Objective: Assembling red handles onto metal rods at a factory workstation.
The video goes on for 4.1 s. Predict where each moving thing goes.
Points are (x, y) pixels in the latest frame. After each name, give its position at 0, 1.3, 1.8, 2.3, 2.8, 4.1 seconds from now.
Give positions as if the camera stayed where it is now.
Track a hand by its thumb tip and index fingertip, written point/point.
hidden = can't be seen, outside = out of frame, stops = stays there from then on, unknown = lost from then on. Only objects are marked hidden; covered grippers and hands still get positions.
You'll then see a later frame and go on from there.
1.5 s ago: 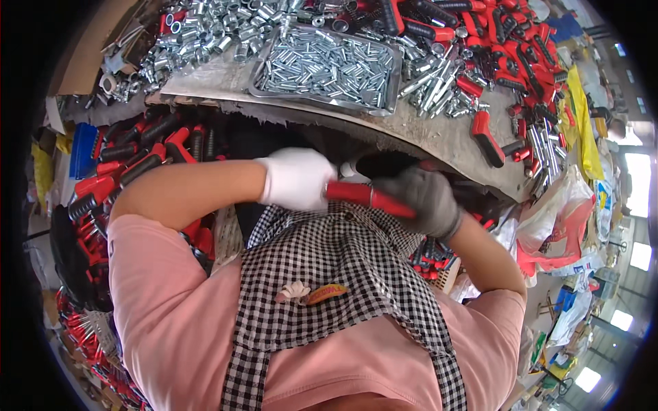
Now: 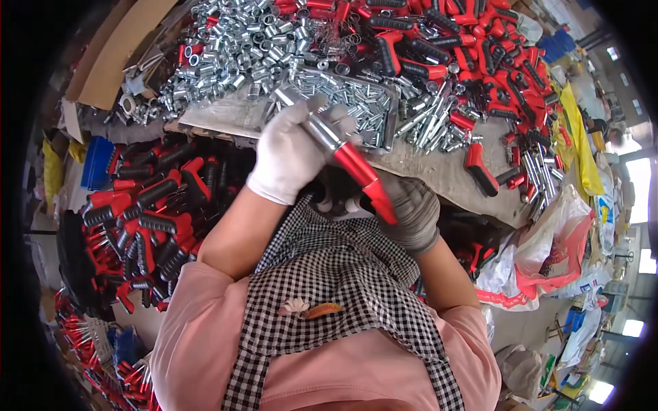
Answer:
red pistol-grip tool with steel barrel: (350, 159) (331, 188) (334, 181) (327, 180) (325, 197) (328, 205)
short steel nozzle: hidden (449, 143) (361, 175) (357, 170) hidden (382, 194)
knurled steel collar: hidden hidden hidden (439, 93) (345, 187) (363, 198)
left hand: (301, 95)/(328, 99) (359, 202)/(349, 192) (364, 194)/(361, 174) (356, 193)/(350, 172) (349, 210)/(343, 194) (350, 220)/(351, 196)
right hand: (374, 199)/(386, 172) (456, 143)/(454, 139) (378, 157)/(374, 144) (413, 108)/(422, 106) (369, 198)/(343, 186) (368, 197)/(364, 157)

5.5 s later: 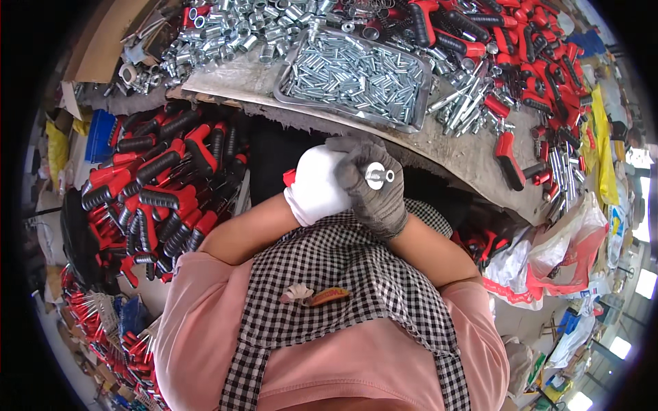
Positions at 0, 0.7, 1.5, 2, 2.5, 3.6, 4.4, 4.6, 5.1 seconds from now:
red pistol-grip tool with steel barrel: (324, 179) (394, 185) (377, 204) (375, 202) (373, 199) (445, 223) (490, 269) (475, 254) (446, 244)
short steel nozzle: (387, 176) hidden hidden hidden hidden (400, 124) (460, 184) hidden hidden
knurled steel collar: (374, 176) hidden hidden hidden hidden (412, 148) (467, 198) hidden hidden
left hand: (366, 183)/(373, 158) (365, 162)/(380, 165) (385, 187)/(385, 189) (357, 202)/(353, 201) (358, 203)/(355, 200) (418, 68)/(392, 106) (441, 117)/(449, 146) (429, 160)/(423, 177) (418, 187)/(408, 192)
right hand: (340, 165)/(339, 157) (417, 194)/(404, 193) (381, 176)/(374, 171) (350, 174)/(351, 174) (375, 199)/(377, 196) (448, 264)/(433, 232) (497, 303)/(499, 281) (474, 269)/(482, 260) (446, 236)/(456, 231)

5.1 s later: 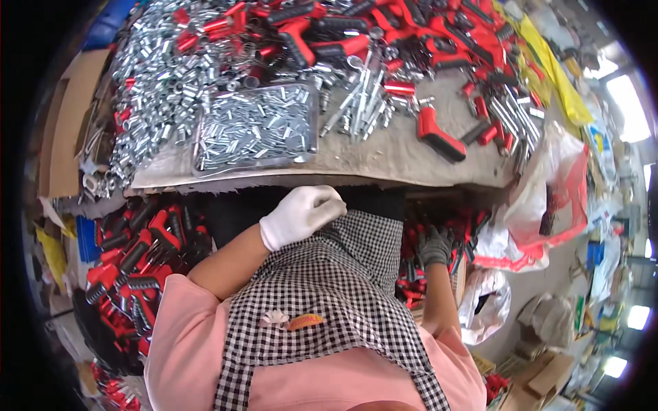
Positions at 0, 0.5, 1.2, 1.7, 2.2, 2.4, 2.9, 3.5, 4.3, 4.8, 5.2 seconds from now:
steel rod: hidden (344, 101) (294, 150) (292, 164) (327, 151) (348, 147) (388, 128) (382, 128) (349, 176) (302, 186) (338, 163)
small steel sleeve: hidden hidden hidden hidden hidden hidden hidden hidden (327, 167) (276, 160) (314, 137)
left hand: (341, 207)/(339, 214) (322, 205)/(326, 210) (302, 158)/(307, 144) (284, 151)/(293, 126) (336, 159)/(351, 137) (356, 148)/(364, 110) (411, 139)/(410, 119) (295, 4)/(289, 5) (345, 192)/(350, 164) (287, 176)/(283, 174) (255, 69)/(249, 39)
right hand: (420, 234)/(430, 225) (345, 117)/(332, 104) (304, 171)/(308, 138) (305, 199)/(289, 182) (336, 179)/(319, 163) (349, 172)/(340, 149) (388, 152)/(379, 139) (381, 147)/(381, 129) (343, 190)/(348, 150) (314, 207)/(303, 177) (347, 180)/(339, 160)

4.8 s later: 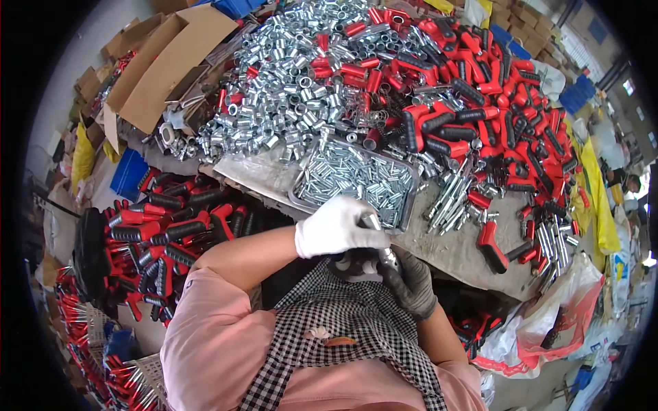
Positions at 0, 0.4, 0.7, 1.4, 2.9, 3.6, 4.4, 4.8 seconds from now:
steel rod: (386, 252) (419, 245) (412, 247) (414, 246) (414, 261) (433, 271) (460, 280) (467, 290)
small steel sleeve: (373, 223) (408, 217) (401, 218) (405, 216) (392, 237) (418, 249) (455, 257) (465, 269)
thin coil spring: hidden hidden hidden (382, 90) (378, 224) (424, 259) (457, 269) (466, 280)
left hand: (382, 241)/(375, 236) (371, 130)/(375, 100) (360, 122)/(369, 94) (373, 102)/(375, 91) (371, 225)/(378, 217) (413, 262)/(444, 244) (489, 181)/(488, 176) (497, 165)/(493, 162)
right hand: (386, 272)/(384, 244) (422, 261)/(418, 242) (415, 262)/(412, 244) (417, 265)/(414, 244) (412, 274)/(419, 256) (426, 281)/(426, 264) (455, 288)/(456, 278) (462, 300)/(464, 288)

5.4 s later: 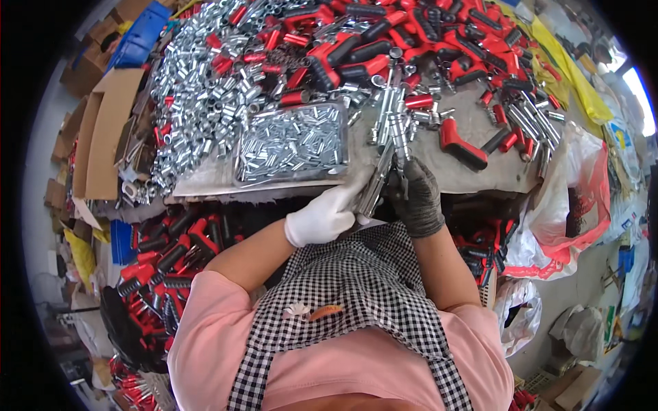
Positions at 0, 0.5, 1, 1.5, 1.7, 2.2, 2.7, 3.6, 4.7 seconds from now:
steel rod: (402, 147) (361, 196) (368, 222) hidden hidden hidden hidden hidden hidden
small steel sleeve: (396, 121) (337, 183) hidden hidden hidden hidden hidden hidden hidden
thin coil spring: (399, 135) (353, 191) hidden hidden hidden hidden hidden hidden hidden
slotted steel tube: (374, 185) (284, 179) (312, 203) (328, 224) (333, 216) (336, 227) (336, 222) (359, 208) (351, 232)
small steel pin: hidden hidden hidden hidden hidden hidden hidden (331, 136) (347, 230)
left hand: (372, 217)/(375, 165) (275, 166)/(278, 148) (288, 197)/(294, 184) (313, 221)/(317, 218) (314, 195)/(326, 211) (325, 198)/(338, 221) (321, 186)/(338, 217) (308, 147)/(320, 138) (338, 243)/(332, 225)
right hand: (409, 161)/(393, 158) (364, 214)/(372, 195) (351, 232)/(359, 217) (332, 246)/(338, 214) (338, 239)/(341, 204) (338, 249)/(341, 205) (340, 242)/(345, 206) (363, 230)/(368, 206) (348, 243)/(353, 216)

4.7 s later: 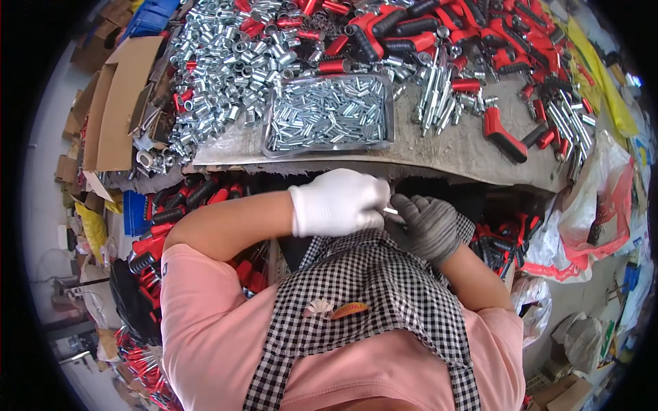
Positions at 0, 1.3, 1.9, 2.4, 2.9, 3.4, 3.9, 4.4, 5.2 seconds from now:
slotted steel tube: (391, 214) (445, 176) (399, 176) (393, 177) (368, 189) (355, 188) (320, 229) (317, 192) hidden
red cylindrical sleeve: (466, 85) (462, 62) (369, 119) (358, 132) (333, 141) (337, 155) (321, 181) (324, 162) (379, 197)
left hand: (378, 224)/(372, 204) (458, 49)/(467, 41) (349, 111)/(363, 89) (344, 151)/(352, 117) (329, 154)/(327, 113) (317, 154)/(335, 126) (295, 173)/(325, 154) (336, 184)/(331, 185) (377, 212)/(367, 200)
right hand: (385, 224)/(394, 196) (449, 220)/(452, 185) (413, 220)/(398, 197) (406, 221)/(393, 197) (385, 226)/(365, 206) (354, 211)/(349, 193) (367, 119)/(374, 95) (381, 70)/(377, 63) (486, 140)/(506, 109)

